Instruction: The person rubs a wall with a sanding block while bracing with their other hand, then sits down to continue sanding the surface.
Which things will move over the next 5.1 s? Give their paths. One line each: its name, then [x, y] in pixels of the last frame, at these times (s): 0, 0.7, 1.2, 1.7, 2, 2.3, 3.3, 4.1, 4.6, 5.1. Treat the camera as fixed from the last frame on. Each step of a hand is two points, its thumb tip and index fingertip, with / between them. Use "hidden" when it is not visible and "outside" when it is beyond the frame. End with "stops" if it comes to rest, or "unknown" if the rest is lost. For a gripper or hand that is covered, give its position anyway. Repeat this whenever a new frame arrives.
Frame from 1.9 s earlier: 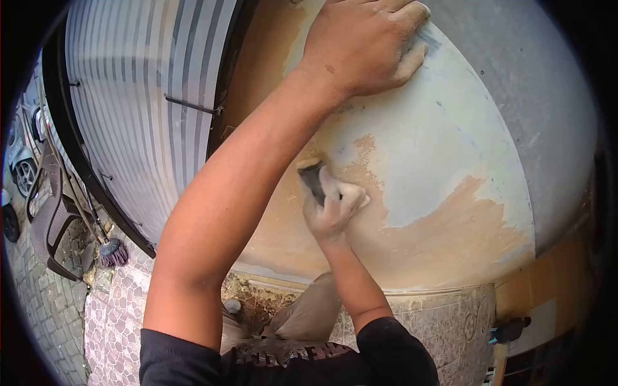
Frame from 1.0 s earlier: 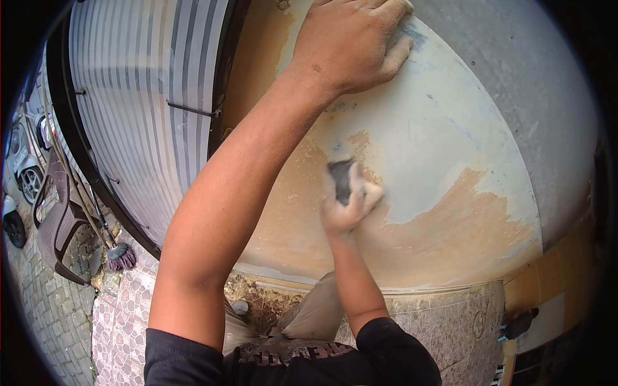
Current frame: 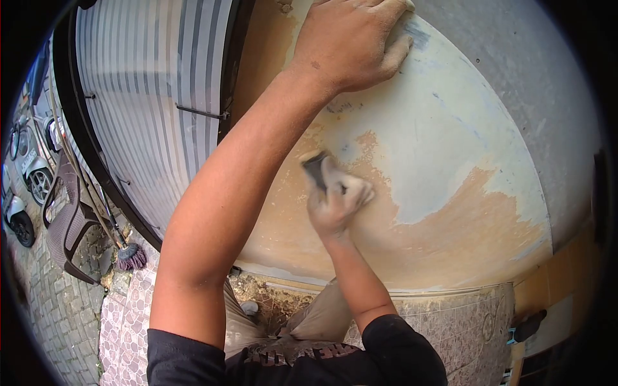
sanding block with dark sandpaper: [318, 172] [339, 184] [355, 191] [349, 198] [331, 204] [398, 174] [410, 171] [370, 195] [376, 197] [397, 205]
right hand: [310, 179]/[327, 162] [330, 183]/[350, 167] [345, 186]/[367, 173] [338, 196]/[357, 184] [328, 206]/[345, 197] [374, 172]/[406, 165] [384, 167]/[415, 163] [355, 191]/[384, 183] [362, 192]/[388, 183] [384, 199]/[408, 196]

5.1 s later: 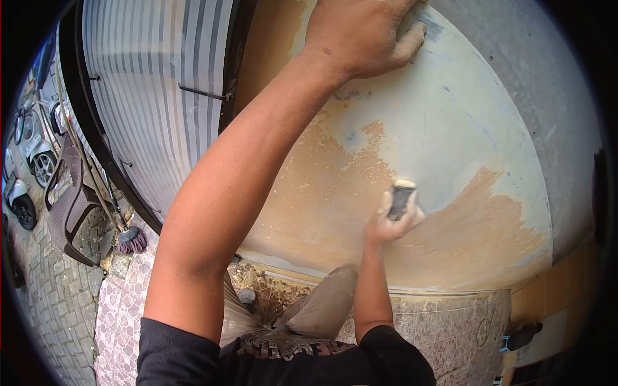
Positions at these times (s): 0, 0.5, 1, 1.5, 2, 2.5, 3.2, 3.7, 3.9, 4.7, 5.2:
sanding block with dark sandpaper: [401, 200] [413, 185] [409, 174] [411, 164] [429, 163] [398, 149] [318, 191] [312, 197] [413, 162] [405, 183] [414, 173]
right hand: [388, 193]/[413, 191] [395, 177]/[425, 174] [383, 165]/[415, 160] [392, 156]/[424, 152] [415, 152]/[445, 152] [371, 141]/[406, 136] [313, 192]/[326, 178] [308, 198]/[320, 184] [376, 159]/[409, 157] [388, 175]/[416, 171] [397, 164]/[424, 165]

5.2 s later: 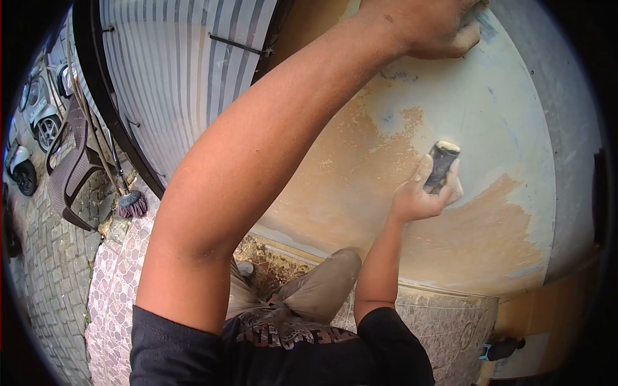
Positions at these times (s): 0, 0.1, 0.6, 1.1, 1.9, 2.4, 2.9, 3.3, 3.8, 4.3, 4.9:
sanding block with dark sandpaper: [440, 167] [424, 167] [393, 170] [341, 173] [447, 185] [377, 179] [329, 188] [344, 181] [352, 200] [330, 202] [423, 186]
right hand: [425, 155]/[451, 160] [409, 155]/[438, 161] [380, 161]/[408, 161] [335, 174]/[353, 165] [430, 172]/[451, 180] [367, 172]/[390, 171] [326, 189]/[340, 179] [341, 184]/[358, 176] [355, 200]/[372, 195] [328, 199]/[340, 190] [409, 174]/[435, 177]

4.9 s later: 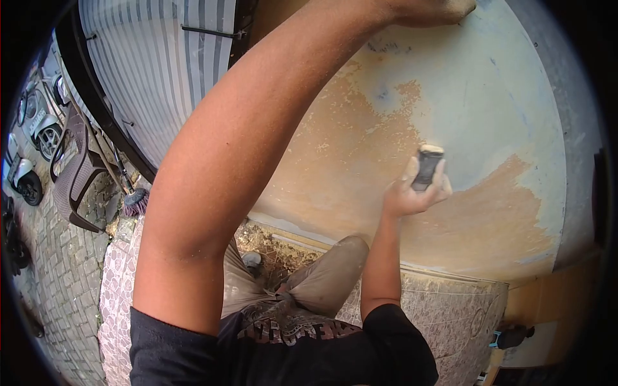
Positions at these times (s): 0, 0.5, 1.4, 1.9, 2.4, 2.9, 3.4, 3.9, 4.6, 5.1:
sanding block with dark sandpaper: [427, 168] [430, 162] [404, 162] [422, 150] [418, 149] [363, 147] [343, 203] [325, 247] [281, 177] [324, 93]
left hand: outside outside outside outside outside outside [441, 40]/[455, 2] [326, 242]/[340, 204] [295, 189]/[283, 143] [337, 97]/[329, 76]
right hand: [411, 156]/[440, 159] [400, 150]/[430, 149] [388, 151]/[418, 152] [393, 141]/[425, 140] [400, 138]/[433, 145] [351, 141]/[378, 135] [364, 193]/[345, 183] [339, 223]/[310, 221] [507, 110]/[525, 101] [470, 3]/[505, 6]

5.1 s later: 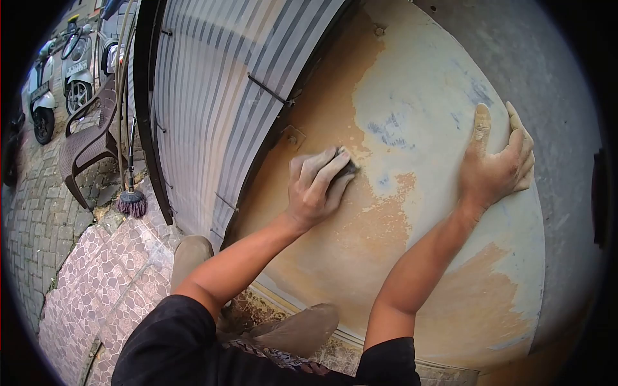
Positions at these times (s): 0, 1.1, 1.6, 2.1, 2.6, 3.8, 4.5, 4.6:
sanding block with dark sandpaper: [338, 169] [335, 198] [335, 184] [335, 183] [341, 190] [357, 115] [295, 200] [291, 203]
left hand: [347, 174]/[346, 155] [344, 201]/[341, 193] [344, 191]/[340, 174] [343, 194]/[340, 177] [349, 200]/[349, 184] [370, 133]/[367, 107] [305, 206]/[301, 191] [300, 211]/[296, 194]

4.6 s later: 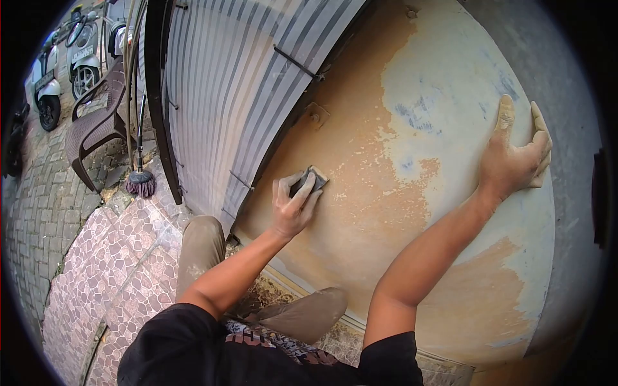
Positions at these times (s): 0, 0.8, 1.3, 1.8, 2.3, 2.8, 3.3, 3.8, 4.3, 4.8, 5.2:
sanding block with dark sandpaper: [308, 183] [317, 158] [328, 164] [330, 160] [328, 159] [327, 167] [321, 177] [324, 173] [338, 181] [341, 194] [395, 147]
left hand: [317, 192]/[314, 174] [327, 170]/[318, 148] [336, 176]/[332, 154] [336, 174]/[337, 154] [335, 171]/[333, 149] [332, 181]/[335, 161] [325, 185]/[327, 170] [327, 182]/[330, 166] [343, 189]/[346, 176] [345, 200]/[350, 190] [394, 169]/[403, 146]

